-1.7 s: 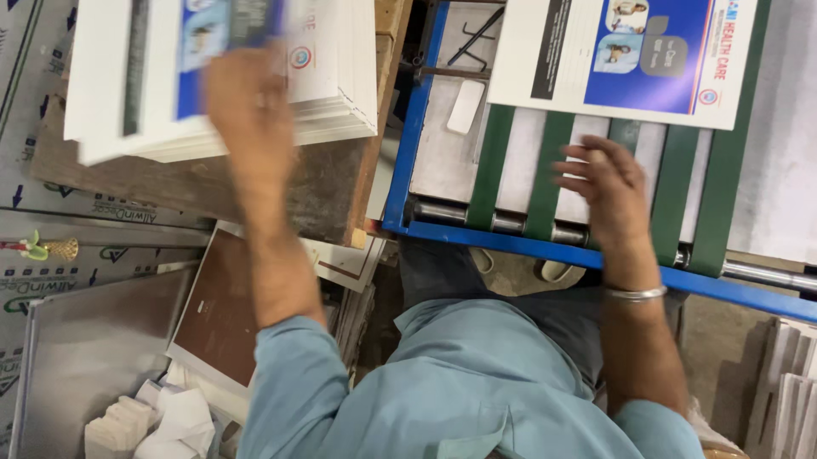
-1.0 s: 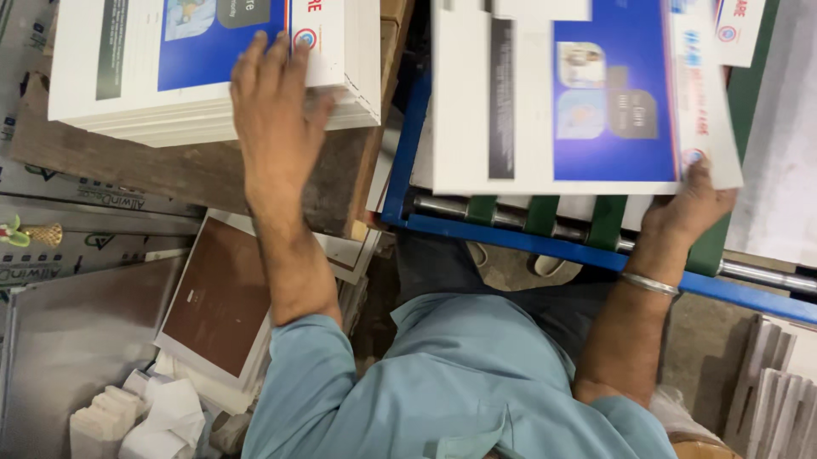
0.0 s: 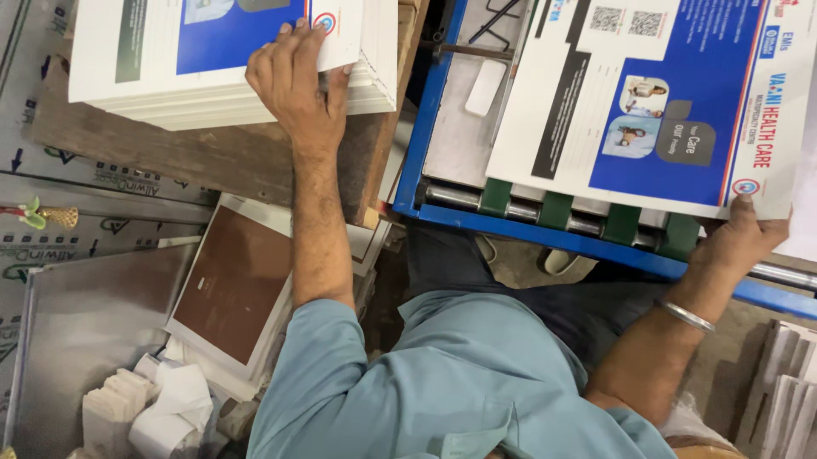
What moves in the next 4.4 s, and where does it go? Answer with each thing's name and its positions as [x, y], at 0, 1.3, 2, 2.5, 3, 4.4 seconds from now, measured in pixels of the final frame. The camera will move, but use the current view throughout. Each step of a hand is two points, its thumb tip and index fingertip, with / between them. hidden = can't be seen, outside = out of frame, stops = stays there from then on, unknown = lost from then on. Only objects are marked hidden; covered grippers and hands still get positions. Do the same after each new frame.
blue and white printed sheet: [651, 83] [744, 4] [744, 4] [744, 4] [744, 4] hidden
blue and white printed sheet: [214, 41] [210, 17] [206, 1] [177, 2] [500, 51] [653, 60]
blue and white printed sheet: hidden hidden hidden outside outside [211, 19]
left hand: [349, 60]/[319, 28] [346, 66]/[317, 32] [311, 48]/[296, 13] [273, 4]/outside [452, 139]/[436, 79] [341, 57]/[318, 31]
right hand: [742, 185]/[768, 168] [736, 183]/[724, 181] [685, 174]/[677, 168] [617, 121]/[603, 107] [646, 101]/[657, 74] [728, 157]/[729, 142]

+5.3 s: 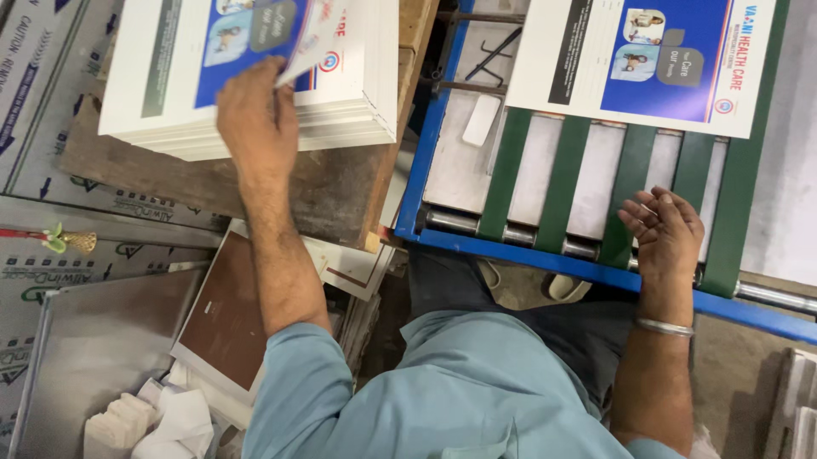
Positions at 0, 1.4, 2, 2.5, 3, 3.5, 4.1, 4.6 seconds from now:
blue and white printed sheet: [217, 54] [649, 86] [625, 106] [637, 76] [649, 40] stops
blue and white printed sheet: [334, 61] [249, 63] [250, 66] [252, 55] [249, 54] [240, 53] [243, 55] [408, 92]
left hand: [293, 87]/[285, 62] [368, 106]/[344, 67] [351, 85]/[336, 76] [362, 97]/[343, 77] [366, 96]/[338, 76] [355, 101]/[328, 79] [319, 88]/[315, 64] [499, 190]/[495, 143]
right hand: [666, 197]/[656, 190] [740, 191]/[759, 175] [714, 234]/[736, 226] [697, 193]/[695, 183] [654, 232]/[651, 225] [652, 235]/[650, 249] [673, 182]/[678, 192] [541, 149]/[537, 124]

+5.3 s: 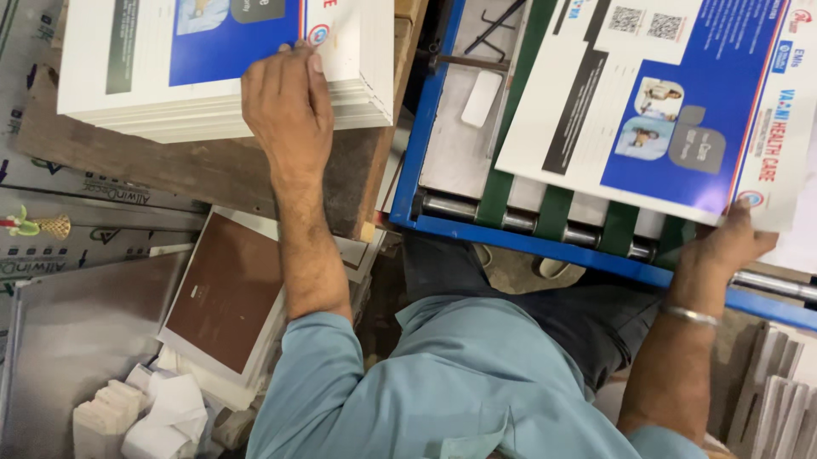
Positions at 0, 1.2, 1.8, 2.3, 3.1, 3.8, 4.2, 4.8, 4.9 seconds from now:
blue and white printed sheet: [657, 89] [691, 50] [691, 50] [691, 50] hidden hidden hidden hidden hidden
blue and white printed sheet: [207, 48] outside [159, 38] [413, 101] [641, 85] [647, 82] [648, 65] [715, 43] [715, 43]
blue and white printed sheet: hidden hidden [305, 36] [305, 36] [216, 58] [198, 47] [195, 37] [207, 7] outside
left hand: [314, 58]/[306, 45] [312, 64]/[302, 54] [247, 44]/[238, 12] [515, 233]/[519, 179] [351, 79]/[325, 47] [336, 62]/[312, 32] [335, 65]/[311, 34] [332, 61]/[309, 33] [331, 59]/[307, 32]
right hand: [743, 195]/[762, 185] outside [626, 177]/[620, 160] [566, 150]/[571, 126] [745, 190]/[759, 180] [729, 182]/[752, 162] [699, 173]/[698, 160] [652, 221]/[646, 233] [671, 221]/[661, 238]

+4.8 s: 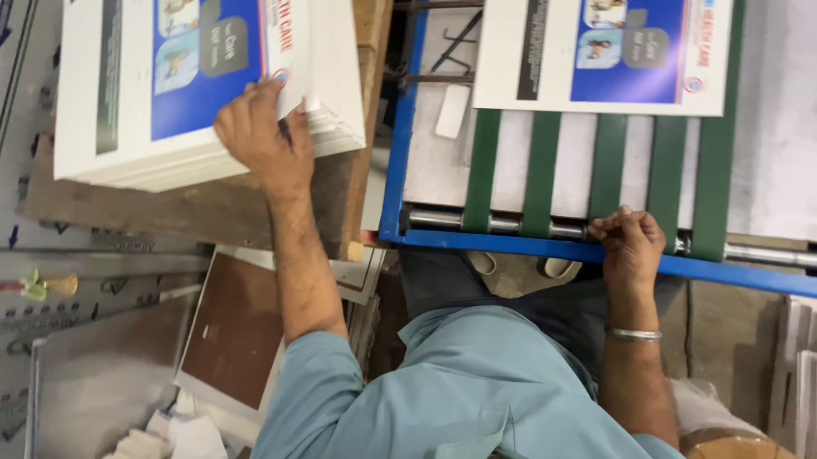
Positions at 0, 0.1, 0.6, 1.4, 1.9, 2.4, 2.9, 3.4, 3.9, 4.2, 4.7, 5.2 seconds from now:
blue and white printed sheet: [185, 70] [187, 61] [182, 79] [205, 116] [514, 95] [565, 75] [570, 45] [564, 21] [564, 21] [564, 21] [564, 21] hidden
blue and white printed sheet: hidden hidden hidden hidden [198, 101] [201, 95] [191, 93] [188, 92] [191, 90] [146, 96] [410, 90] [590, 55]
blue and white printed sheet: hidden hidden hidden hidden hidden hidden hidden hidden hidden [272, 73] [272, 73] [198, 101]
left hand: [298, 100]/[277, 80] [298, 99]/[275, 79] [302, 104]/[273, 83] [339, 113]/[329, 85] [393, 149]/[355, 98] [326, 116]/[294, 84] [317, 102]/[288, 80] [314, 107]/[284, 84] [306, 114]/[283, 88] [224, 81]/[221, 57] [470, 206]/[459, 162] [324, 114]/[299, 78]
right hand: [629, 207]/[625, 219] [646, 204]/[640, 222] [694, 179]/[689, 162] [521, 190]/[507, 166] [661, 132]/[675, 107] [711, 175]/[729, 156] [685, 128]/[680, 120] [648, 175]/[636, 172] [631, 169]/[618, 165] [600, 147]/[588, 139] [579, 135]/[582, 110] [717, 125]/[729, 104]

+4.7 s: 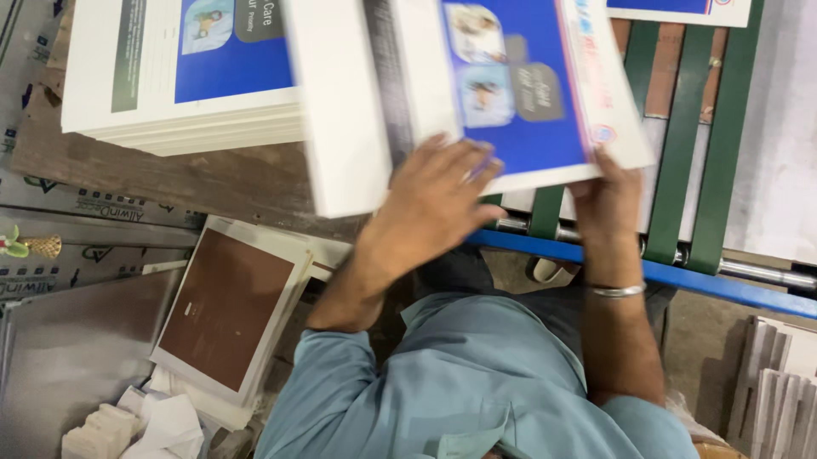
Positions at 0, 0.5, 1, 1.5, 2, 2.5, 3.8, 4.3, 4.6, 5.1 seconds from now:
blue and white printed sheet: [460, 87] [625, 74] [608, 98] [614, 78] [603, 50] [603, 50] hidden hidden hidden hidden
blue and white printed sheet: [185, 54] [221, 68] [221, 68] [217, 71] [214, 71] [216, 109] [595, 91] [611, 91] [620, 73] [620, 39]
blue and white printed sheet: hidden hidden hidden hidden hidden hidden [204, 79] [201, 60] stops
left hand: [490, 210]/[485, 165] [348, 99]/[328, 59] [338, 81]/[324, 64] [351, 94]/[318, 67] [341, 94]/[315, 66] [406, 89]/[397, 52] [320, 65]/[303, 56] [317, 69]/[302, 57] [319, 75]/[302, 60] [320, 80]/[301, 64]
right hand: [599, 151]/[603, 127] [726, 157]/[739, 139] [698, 205]/[709, 191] [695, 177]/[689, 165] [658, 196]/[650, 191] [587, 149]/[567, 135] [708, 191]/[730, 185] [693, 222]/[714, 213] [700, 177]/[713, 162] [679, 188]/[664, 186]

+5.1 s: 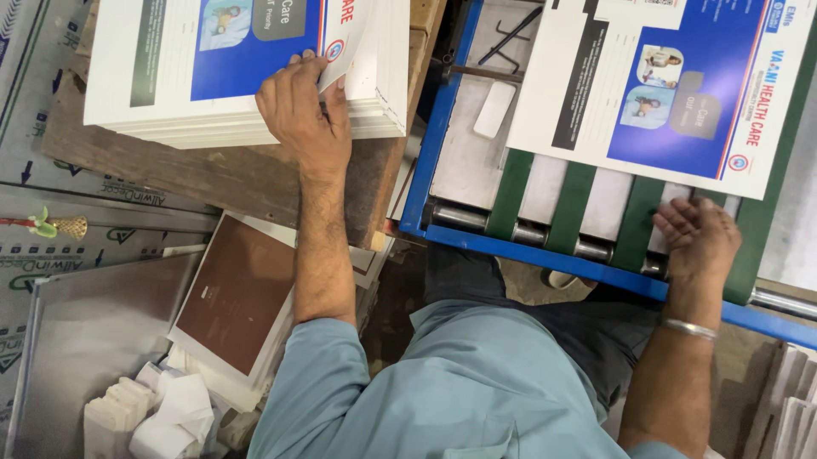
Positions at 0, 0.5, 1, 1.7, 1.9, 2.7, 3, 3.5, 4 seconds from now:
blue and white printed sheet: [223, 54] [200, 54] [409, 67] [662, 67] [656, 69] [654, 89] [661, 81] [685, 47] [685, 47]
blue and white printed sheet: hidden [351, 47] [351, 47] [241, 40] [237, 32] [253, 28] [249, 31] [249, 20] [239, 27]
left hand: [340, 77]/[322, 60] [309, 53]/[307, 36] [528, 191]/[526, 139] [367, 98]/[346, 50] [362, 85]/[339, 44] [358, 88]/[328, 54] [353, 93]/[325, 57] [343, 102]/[317, 69] [344, 96]/[314, 63]
right hand: [710, 200]/[694, 197] [676, 183]/[664, 176] [573, 127]/[568, 98] [761, 179]/[783, 160] [751, 187]/[772, 177] [726, 207]/[744, 193] [705, 194]/[704, 182] [686, 269]/[730, 262] [687, 270]/[721, 257]

